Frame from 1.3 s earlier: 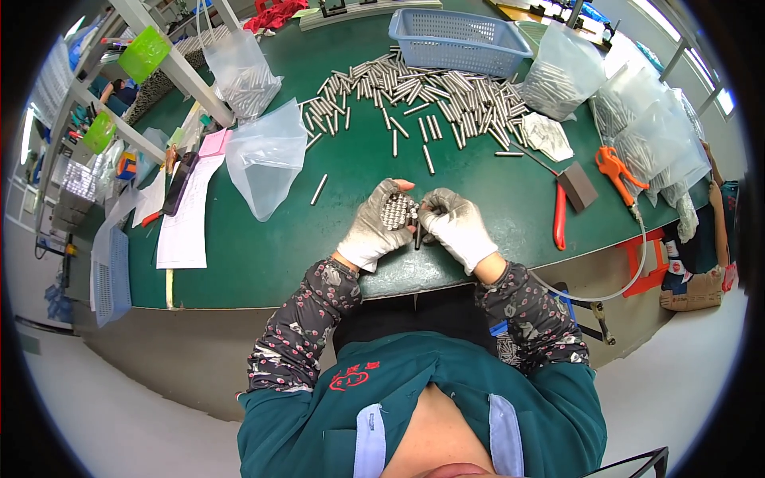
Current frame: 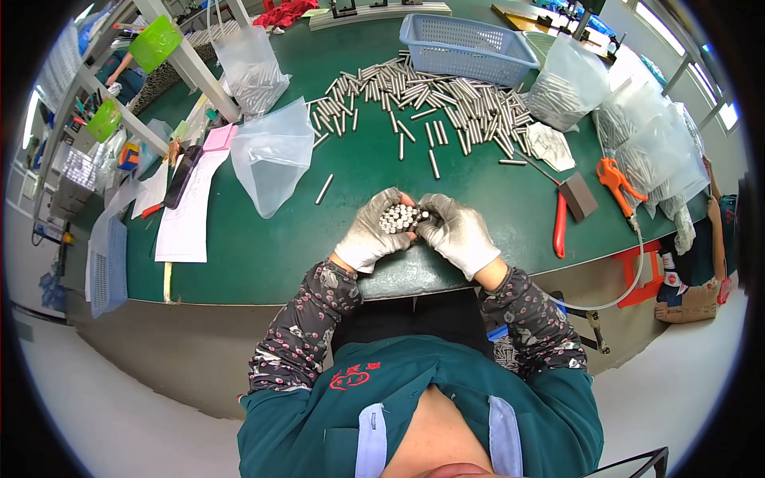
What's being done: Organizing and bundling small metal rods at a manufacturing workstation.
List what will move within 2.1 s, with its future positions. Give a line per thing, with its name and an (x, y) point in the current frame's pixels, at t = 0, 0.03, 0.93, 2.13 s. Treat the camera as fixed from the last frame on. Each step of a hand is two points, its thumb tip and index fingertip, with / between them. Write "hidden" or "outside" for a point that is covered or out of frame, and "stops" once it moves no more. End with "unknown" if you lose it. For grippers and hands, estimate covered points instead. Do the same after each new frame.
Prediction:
single metal rod: (423, 216) (423, 216) (485, 215) (485, 215)
left hand: (416, 243)/(409, 202) (416, 243)/(410, 199) (417, 246)/(412, 176) (420, 248)/(399, 160)

